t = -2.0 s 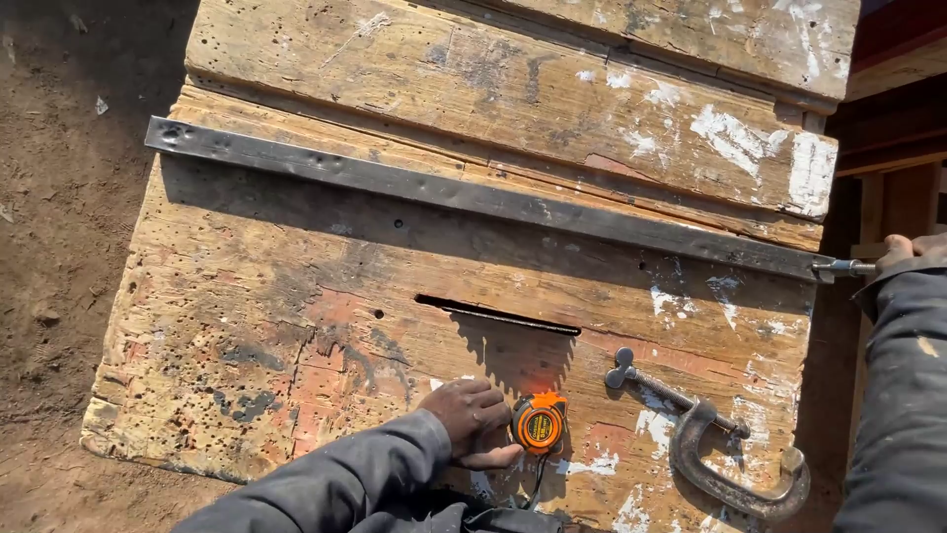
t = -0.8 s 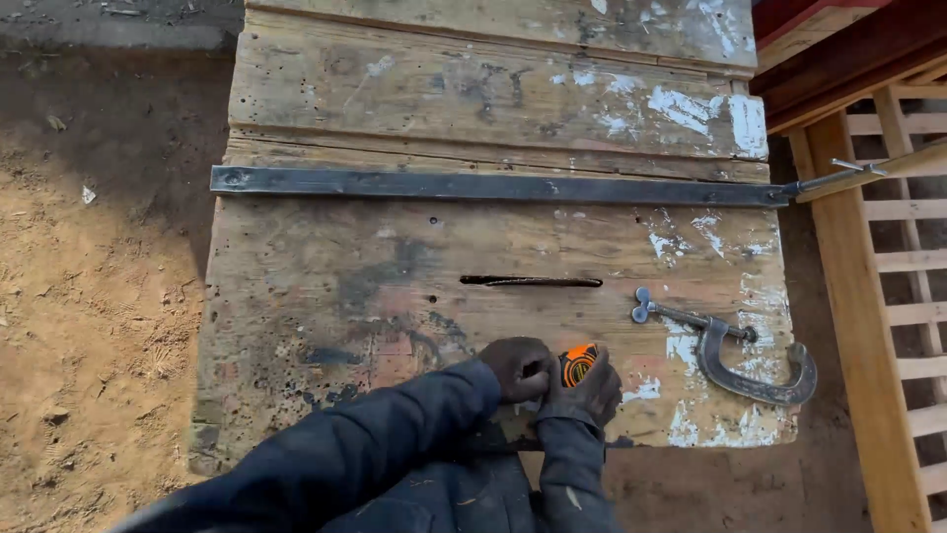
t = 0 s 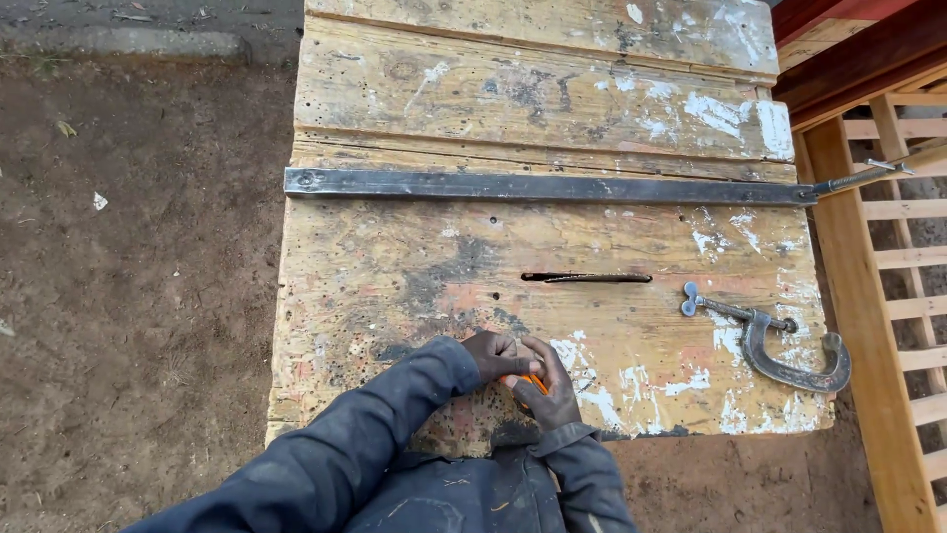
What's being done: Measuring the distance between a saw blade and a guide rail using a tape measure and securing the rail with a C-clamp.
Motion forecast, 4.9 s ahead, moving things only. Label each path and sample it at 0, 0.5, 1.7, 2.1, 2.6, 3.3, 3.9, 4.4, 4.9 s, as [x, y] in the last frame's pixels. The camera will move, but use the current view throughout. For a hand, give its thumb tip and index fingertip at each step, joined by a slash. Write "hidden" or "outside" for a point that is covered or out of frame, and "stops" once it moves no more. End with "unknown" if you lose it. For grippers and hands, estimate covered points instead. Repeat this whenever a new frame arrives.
orange and black tape measure: [531, 385] [548, 439] [558, 392] [553, 381] [543, 381] stops
left hand: [533, 360]/[504, 366] [463, 255]/[435, 247] [315, 177]/[282, 159] [353, 188]/[302, 160] [353, 209]/[312, 164] [332, 199]/[286, 163] [327, 198]/[287, 171] stops
right hand: [516, 376]/[532, 337] [537, 424]/[531, 410] [569, 351]/[565, 361] [564, 342]/[563, 352] stops

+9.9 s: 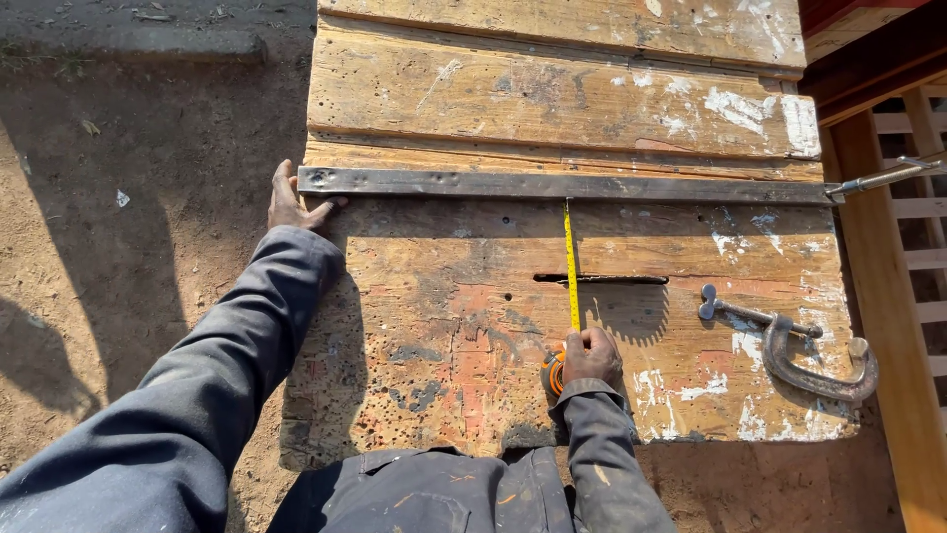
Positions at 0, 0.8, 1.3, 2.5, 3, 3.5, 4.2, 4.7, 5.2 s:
orange and black tape measure: [555, 373] [553, 371] [555, 376] [571, 362] stops
large steel C-clamp: [787, 369] [787, 369] [787, 369] [847, 372] [822, 354] [779, 450] outside outside outside
left hand: [341, 198]/[289, 162] [345, 192]/[311, 171] [341, 197]/[299, 168] [439, 324]/[404, 307] [476, 332]/[454, 314] [523, 383]/[498, 353] outside [103, 430]/[158, 410] [154, 240]/[188, 279]
right hand: [573, 333]/[576, 347] [570, 334]/[574, 348] [575, 336]/[576, 353] [767, 343]/[799, 338] [766, 337]/[790, 361] [874, 479]/[804, 458] outside outside [12, 166]/outside

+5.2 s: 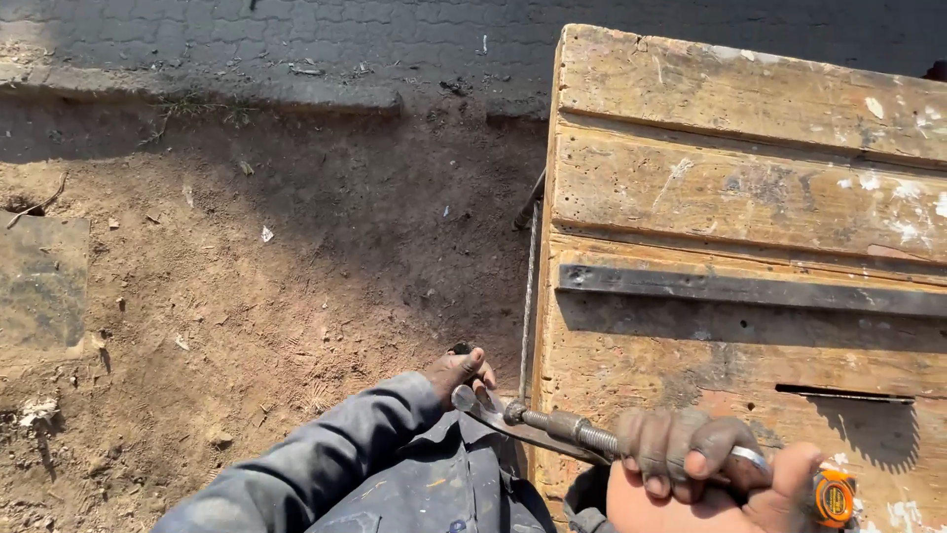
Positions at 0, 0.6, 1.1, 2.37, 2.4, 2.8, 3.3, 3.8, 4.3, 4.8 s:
large steel C-clamp: [547, 432] [563, 272] [532, 162] [529, 234] [531, 235] [538, 249] [543, 247] [548, 245] [548, 218] [551, 214]
left hand: [476, 358]/[491, 393] [529, 271]/[547, 295] [496, 242]/[480, 266] [532, 271]/[524, 290] [532, 272]/[526, 292] [535, 280]/[529, 296] [538, 284]/[529, 301] [538, 292]/[530, 305] [553, 252]/[537, 283] [559, 256]/[531, 282]
right hand: [802, 458]/[691, 475] [770, 356]/[739, 320] [698, 172]/[610, 175] [627, 207]/[595, 227] [623, 211]/[600, 227] [612, 241]/[635, 240] [617, 238]/[635, 233] [647, 223]/[624, 202] [632, 196]/[617, 209] [629, 189]/[660, 209]

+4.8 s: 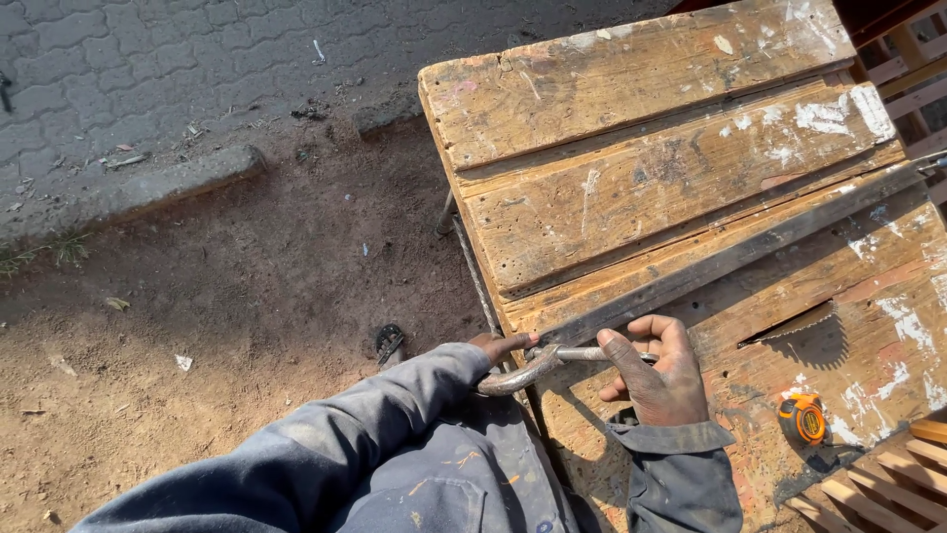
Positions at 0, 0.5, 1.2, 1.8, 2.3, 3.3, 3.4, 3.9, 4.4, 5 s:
large steel C-clamp: [533, 370] [531, 367] [532, 366] [537, 365] [544, 365] [552, 363] stops
left hand: [529, 336]/[508, 358] [532, 334]/[501, 335] [529, 333]/[498, 328] [531, 335]/[500, 326] [535, 337]/[521, 317] [537, 336]/[507, 311] stops
right hand: [601, 332]/[632, 327] [607, 362]/[642, 319] [612, 346]/[606, 356] [619, 367]/[605, 314] [610, 363]/[591, 351] [639, 341]/[635, 337] [649, 339]/[641, 320] [635, 351]/[643, 346] [653, 356]/[670, 339] [669, 340]/[654, 330]

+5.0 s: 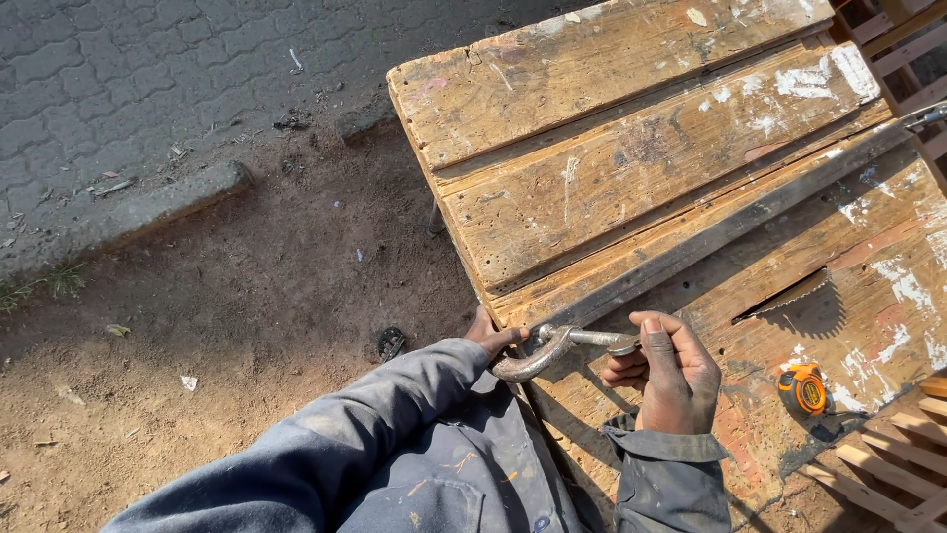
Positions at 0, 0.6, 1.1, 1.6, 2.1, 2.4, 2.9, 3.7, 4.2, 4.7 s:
right hand: [648, 324]/[634, 315] [645, 323]/[641, 305] [642, 321]/[638, 317] [609, 334]/[619, 346] [633, 334]/[625, 328] [614, 338]/[626, 352] [602, 349]/[619, 336] [628, 323]/[611, 335] [604, 333]/[613, 333] [609, 344]/[606, 322]

